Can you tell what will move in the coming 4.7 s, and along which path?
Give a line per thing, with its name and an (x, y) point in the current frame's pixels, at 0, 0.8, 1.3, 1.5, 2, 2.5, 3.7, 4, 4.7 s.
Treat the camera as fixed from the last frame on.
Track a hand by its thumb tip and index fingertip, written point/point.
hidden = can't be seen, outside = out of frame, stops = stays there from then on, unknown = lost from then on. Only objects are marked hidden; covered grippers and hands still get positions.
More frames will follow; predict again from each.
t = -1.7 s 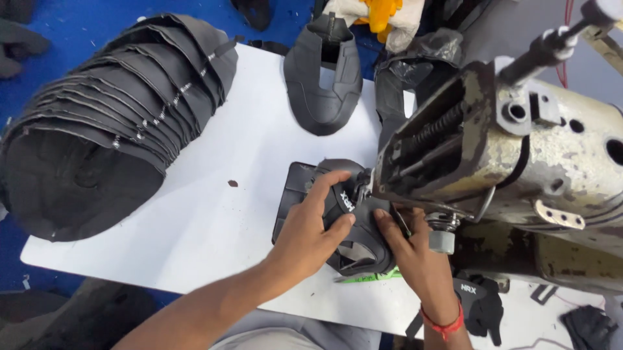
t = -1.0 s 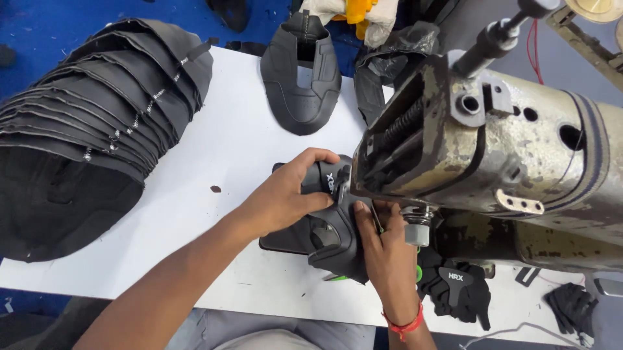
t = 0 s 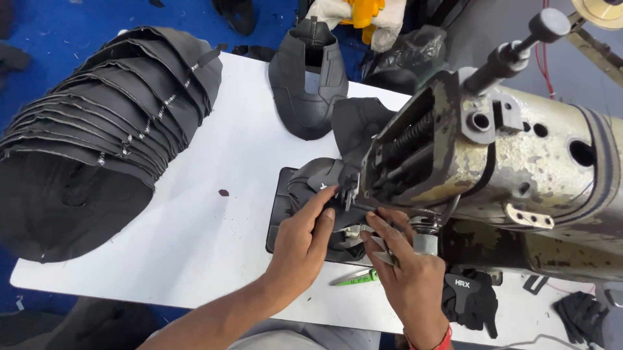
black shoe upper with HRX patch: (326, 199) (320, 204) (324, 203) (327, 197) (327, 222) (298, 232) stops
black shoe upper with HRX patch: (360, 124) (360, 124) (360, 124) (360, 124) (360, 124) (292, 163) (280, 182) (276, 183) (293, 140)
small green-handled thread snips: (384, 253) (389, 235) (385, 238) (383, 241) hidden hidden (310, 219) (307, 218) (306, 214)
left hand: (332, 211)/(336, 186) (341, 232)/(334, 200) (344, 225)/(339, 194) (343, 219)/(343, 192) (318, 185)/(309, 176) (307, 160)/(294, 121) (258, 202)/(258, 190) (261, 209)/(261, 190) (235, 197)/(222, 163)
right hand: (367, 239)/(374, 216) (373, 226)/(379, 211) (378, 227)/(378, 209) (378, 227)/(379, 208) (386, 217)/(399, 212) (418, 262)/(416, 245) (305, 228)/(335, 228) (298, 217)/(328, 223) (292, 216)/(325, 217)

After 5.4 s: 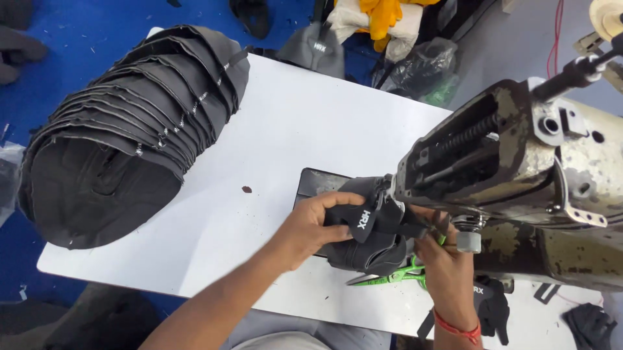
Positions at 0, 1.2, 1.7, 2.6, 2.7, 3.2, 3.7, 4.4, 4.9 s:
small green-handled thread snips: (438, 231) (422, 227) (424, 233) (418, 230) (419, 233) (429, 243) (448, 242) (443, 239) (427, 232)
left hand: (354, 241)/(366, 206) (372, 233)/(364, 207) (351, 241)/(368, 204) (363, 223)/(362, 205) (351, 228)/(360, 203) (368, 220)/(361, 206) stops
right hand: (422, 233)/(417, 215) (390, 221)/(403, 233) (388, 232)/(395, 231) (384, 222)/(392, 227) (385, 222)/(393, 227) (402, 229)/(404, 224) (422, 229)/(413, 221) (408, 231)/(410, 216) (396, 227)/(395, 221)

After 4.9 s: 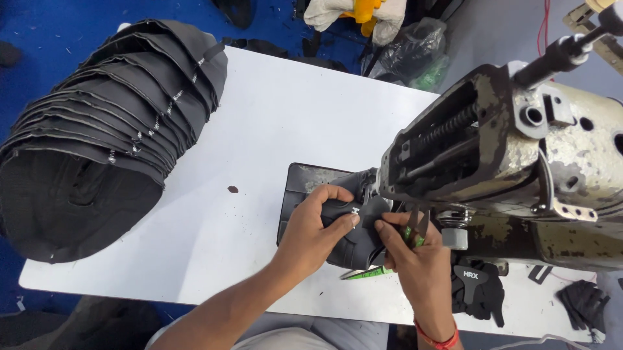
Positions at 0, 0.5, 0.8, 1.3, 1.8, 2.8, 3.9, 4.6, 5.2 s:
black shoe upper with HRX patch: (358, 222) (356, 219) (358, 218) (358, 215) (352, 210) (359, 207) (361, 201) (359, 196) (355, 187)
small green-handled thread snips: (415, 229) (416, 226) (419, 224) (417, 222) (409, 218) (410, 219) (382, 268) (380, 262) (384, 253)
left hand: (357, 218)/(347, 200) (358, 214)/(348, 198) (358, 214)/(348, 195) (364, 209)/(354, 190) (355, 214)/(355, 188) (361, 212)/(354, 182) (358, 213)/(358, 182) (359, 206)/(356, 172) (354, 200)/(349, 164)
right hand: (382, 225)/(382, 219) (382, 221)/(383, 217) (383, 220)/(386, 210) (388, 213)/(386, 207) (385, 218)/(379, 204) (380, 205)/(383, 201) (361, 255)/(377, 234) (366, 248)/(378, 223) (369, 240)/(381, 211)

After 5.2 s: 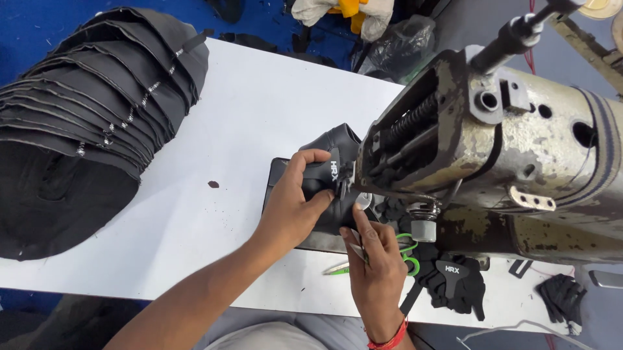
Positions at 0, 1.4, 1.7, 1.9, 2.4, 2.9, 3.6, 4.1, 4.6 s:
black shoe upper with HRX patch: (331, 183) (325, 193) (321, 203) (315, 209) (321, 211) (327, 202) (327, 188) (328, 175) (330, 169)
small green-handled thread snips: (360, 249) (392, 250) (360, 257) (354, 255) (355, 249) (368, 231) (370, 238) (372, 231) (366, 278)
left hand: (329, 195)/(324, 159) (316, 226)/(313, 192) (323, 231)/(331, 204) (326, 190)/(326, 172) (326, 213)/(337, 181) (332, 210)/(331, 177) (343, 174)/(361, 163) (351, 165)/(376, 152) (371, 138)/(360, 131)
right hand: (346, 236)/(357, 207) (380, 235)/(387, 208) (358, 241)/(354, 215) (356, 238)/(350, 210) (362, 229)/(354, 206) (379, 214)/(362, 195) (375, 216)/(369, 201) (385, 213)/(376, 198) (356, 267)/(360, 257)

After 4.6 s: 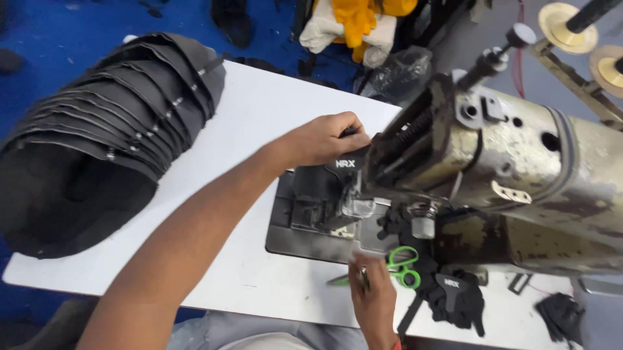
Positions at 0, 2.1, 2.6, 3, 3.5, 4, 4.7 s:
black shoe upper: (72, 200) (72, 200) (72, 200) (72, 200) (72, 199) (50, 244) (252, 248)
black HRX logo patch: hidden hidden hidden (420, 246) (406, 255) (395, 272) (381, 285)
small green-handled thread snips: (363, 278) hidden hidden (440, 243) (445, 269) (439, 282) (411, 299)
right hand: (354, 268)/(358, 258) (404, 240)/(421, 245) (436, 245)/(437, 244) (430, 239)/(433, 239) (422, 265)/(420, 255) (410, 276)/(414, 269) (393, 291)/(391, 288)

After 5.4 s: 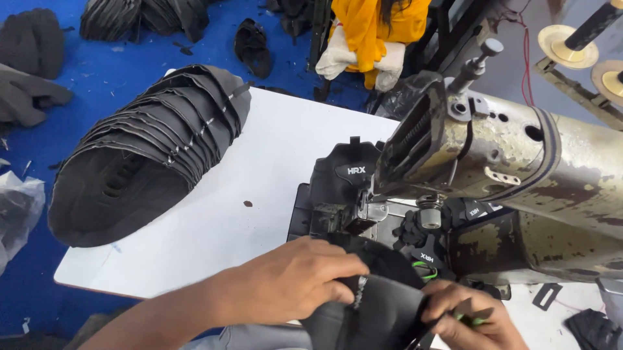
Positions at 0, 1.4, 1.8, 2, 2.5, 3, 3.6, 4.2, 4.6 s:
black shoe upper: (370, 297) (374, 290) (370, 295) (367, 296) (362, 293) (361, 297) (362, 297) (359, 295) (354, 295)
black HRX logo patch: hidden (367, 299) (364, 297) (366, 291) (365, 287) (365, 292) (366, 293) (362, 291) (358, 290)
small green-handled thread snips: (467, 319) (414, 316) (427, 312) (428, 271) (412, 268) (412, 274) (412, 273) (412, 273) (406, 272)
left hand: (348, 306)/(355, 284) (370, 280)/(364, 272) (368, 274)/(362, 260) (366, 272)/(360, 264) (364, 271)/(359, 263) (363, 277)/(358, 267) (364, 277)/(359, 267) (360, 275)/(356, 265) (354, 273)/(351, 262)
right hand: (434, 327)/(432, 325) (380, 303)/(394, 300) (406, 302)/(407, 294) (408, 266)/(405, 249) (372, 285)/(394, 261) (370, 289)/(399, 266) (370, 290)/(401, 263) (374, 291)/(398, 269) (366, 297)/(397, 268)

